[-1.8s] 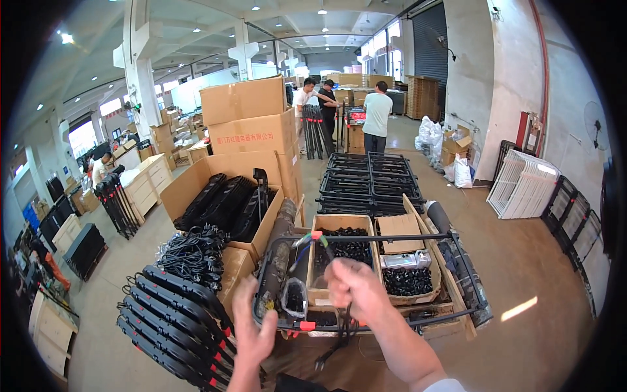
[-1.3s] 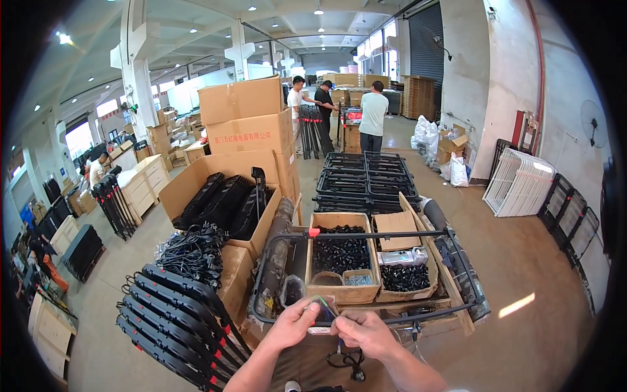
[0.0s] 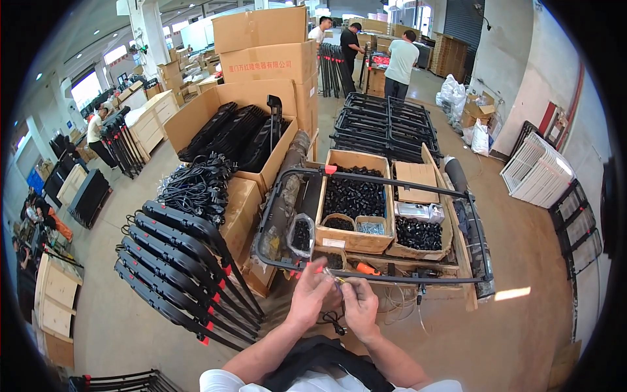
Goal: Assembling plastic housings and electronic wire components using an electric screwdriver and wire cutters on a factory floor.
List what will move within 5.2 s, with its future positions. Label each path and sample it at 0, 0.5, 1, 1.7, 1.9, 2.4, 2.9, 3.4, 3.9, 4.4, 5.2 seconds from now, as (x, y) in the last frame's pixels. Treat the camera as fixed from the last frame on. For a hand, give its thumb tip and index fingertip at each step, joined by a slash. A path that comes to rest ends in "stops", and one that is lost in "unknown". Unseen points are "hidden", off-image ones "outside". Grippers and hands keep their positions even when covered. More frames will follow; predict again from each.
black power cord with plug and coloured wire ends: (333, 312) (330, 307) (326, 313) (287, 305) (283, 304) (275, 301) (278, 296) (276, 294) (272, 285) (278, 286) (281, 269)
left hand: (332, 279)/(329, 262) (328, 282)/(329, 271) (317, 282)/(320, 279) (282, 281)/(287, 282) (282, 280)/(286, 282) (285, 280)/(287, 284) (283, 279)/(284, 285) (279, 278)/(282, 283) (260, 292)/(265, 294) (276, 299)/(280, 305) (275, 282)/(280, 287)
right hand: (346, 286)/(343, 284) (343, 287)/(341, 286) (326, 288)/(322, 286) (287, 291)/(284, 297) (285, 290)/(281, 296) (279, 288)/(276, 294) (279, 288)/(275, 290) (278, 289)/(273, 290) (281, 278)/(274, 283) (283, 259)/(297, 267) (288, 232)/(287, 241)

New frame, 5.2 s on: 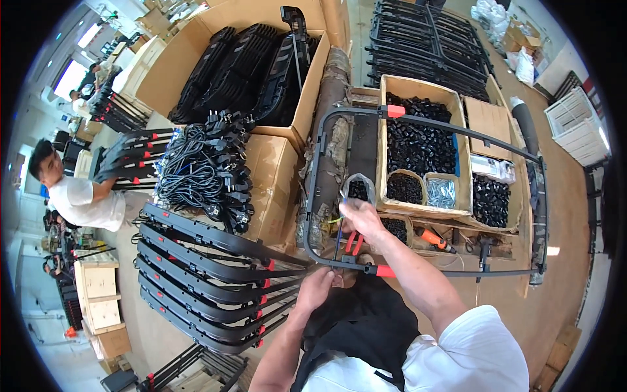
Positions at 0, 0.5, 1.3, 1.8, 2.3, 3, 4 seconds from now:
right hand: (342, 206)/(341, 215) (343, 233)/(350, 217) (334, 229)/(341, 238) (327, 222)/(335, 225) (327, 219)/(335, 224) (325, 218)/(334, 222) (362, 197)/(363, 193)

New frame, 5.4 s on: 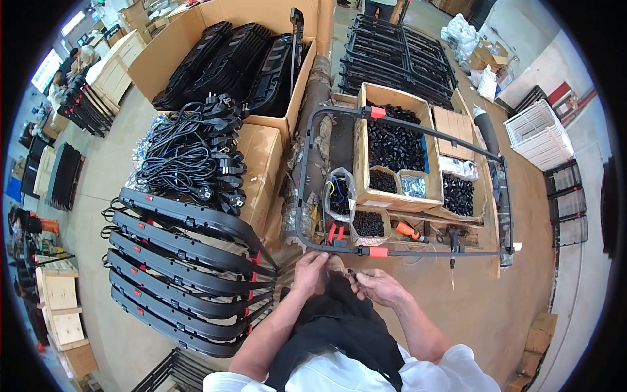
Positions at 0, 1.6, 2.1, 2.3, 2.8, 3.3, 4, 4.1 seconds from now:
small black cord clip: (352, 273) (328, 255) (326, 258) (323, 261) (320, 263) (316, 264) stops
left hand: (325, 254)/(329, 256) (324, 253)/(324, 255) (321, 262)/(322, 264) (320, 267)/(320, 266) (319, 269)/(321, 266) (318, 266)/(323, 265) (315, 270)/(318, 271) (316, 272)/(320, 274)
right hand: (357, 273)/(347, 274) (335, 253)/(332, 256) (331, 261)/(328, 257) (326, 257)/(317, 250) (328, 261)/(327, 255) (322, 265)/(318, 262) (335, 282)/(336, 276) (338, 274)/(345, 269)

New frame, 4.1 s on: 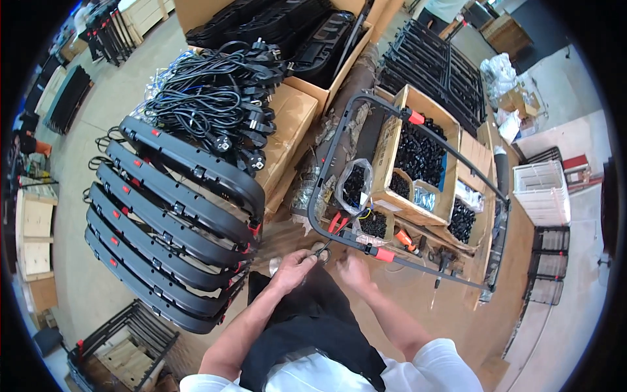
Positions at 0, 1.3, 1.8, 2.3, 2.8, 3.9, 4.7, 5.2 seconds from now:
black power cord with plug and coloured wire ends: (321, 252) (329, 252) (333, 253) (334, 253) (332, 255) (321, 249) (325, 247) (326, 250)
small black cord clip: (315, 254) (321, 254) (322, 256) (323, 255) (328, 251) hidden hidden hidden
red-handled pliers: (339, 222) (338, 281) (336, 281) (338, 282) (346, 284) (326, 268) (329, 272) (327, 264)
left hand: (315, 258)/(318, 261) (318, 257)/(321, 255) (321, 255)/(320, 259) (321, 255)/(323, 255) (323, 244)/(319, 250) (345, 213)/(334, 207) stops
right hand: (333, 264)/(340, 261) (335, 295)/(341, 281) (332, 294)/(337, 278) (331, 296)/(346, 269) (332, 298)/(355, 263) (318, 274)/(338, 252) (316, 277)/(323, 250) (312, 265)/(315, 255)

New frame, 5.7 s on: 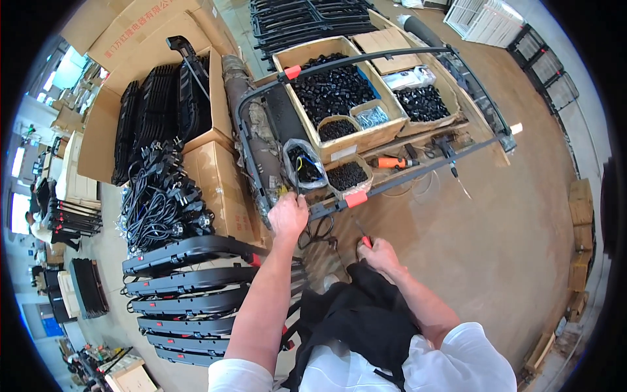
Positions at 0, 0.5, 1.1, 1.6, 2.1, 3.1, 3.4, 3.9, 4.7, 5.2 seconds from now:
red-handled pliers: (365, 240) (319, 211) (324, 202) stops
black vented plastic housing cover: hidden hidden (120, 129) (119, 86) (266, 141) (271, 156) (263, 151) stops
orange electric screwdriver: (391, 163) (391, 163) (391, 163) (391, 163) (391, 163) (391, 163) (391, 163) (391, 163) (412, 170) (436, 208)
handful of small black screws: hidden hidden hidden hidden hidden hidden hidden hidden (342, 187) (342, 158)
left hand: (301, 196)/(294, 202) (296, 203)/(288, 205) (153, 123)/(138, 122) (112, 106)/(113, 108) (261, 189)/(248, 185) (264, 204)/(250, 198) (339, 173)/(341, 169) (346, 198)/(348, 189) (346, 179)/(349, 184) (346, 151)/(348, 155)
right hand: (360, 248)/(363, 238) (316, 218)/(316, 218) (375, 238)/(376, 240) (343, 198)/(342, 196) (274, 146)/(274, 154) (294, 166)/(296, 169) (393, 158)/(392, 170) (388, 190)/(384, 196) (405, 169)/(400, 168) (418, 216)/(419, 207)

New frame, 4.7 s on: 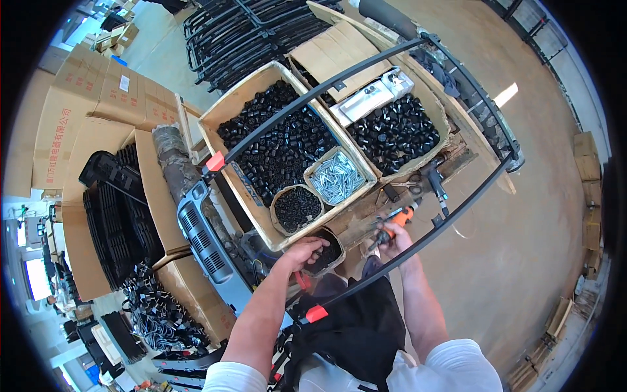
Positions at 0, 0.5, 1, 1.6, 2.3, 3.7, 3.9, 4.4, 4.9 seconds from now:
orange electric screwdriver: (395, 224) (416, 289) (411, 312) (329, 311) (216, 305) (185, 286) (188, 283) (237, 305) (319, 355)
handful of small black screws: (319, 252) (303, 255) (319, 262) (306, 286) (241, 283) (246, 270) (248, 271) (263, 283) (317, 321)
left hand: (322, 243)/(327, 244) (306, 244)/(310, 250) (308, 252)/(322, 247) (294, 285)/(300, 273) (227, 276)/(233, 276) (239, 267)/(243, 262) (239, 267)/(245, 262) (246, 277)/(256, 272) (302, 313)/(310, 309)
right hand: (387, 222)/(382, 216) (396, 296)/(401, 278) (394, 309)/(403, 279) (324, 314)/(307, 282) (227, 305)/(211, 278) (196, 290)/(189, 277) (199, 289)/(190, 274) (246, 304)/(227, 274) (327, 346)/(309, 327)

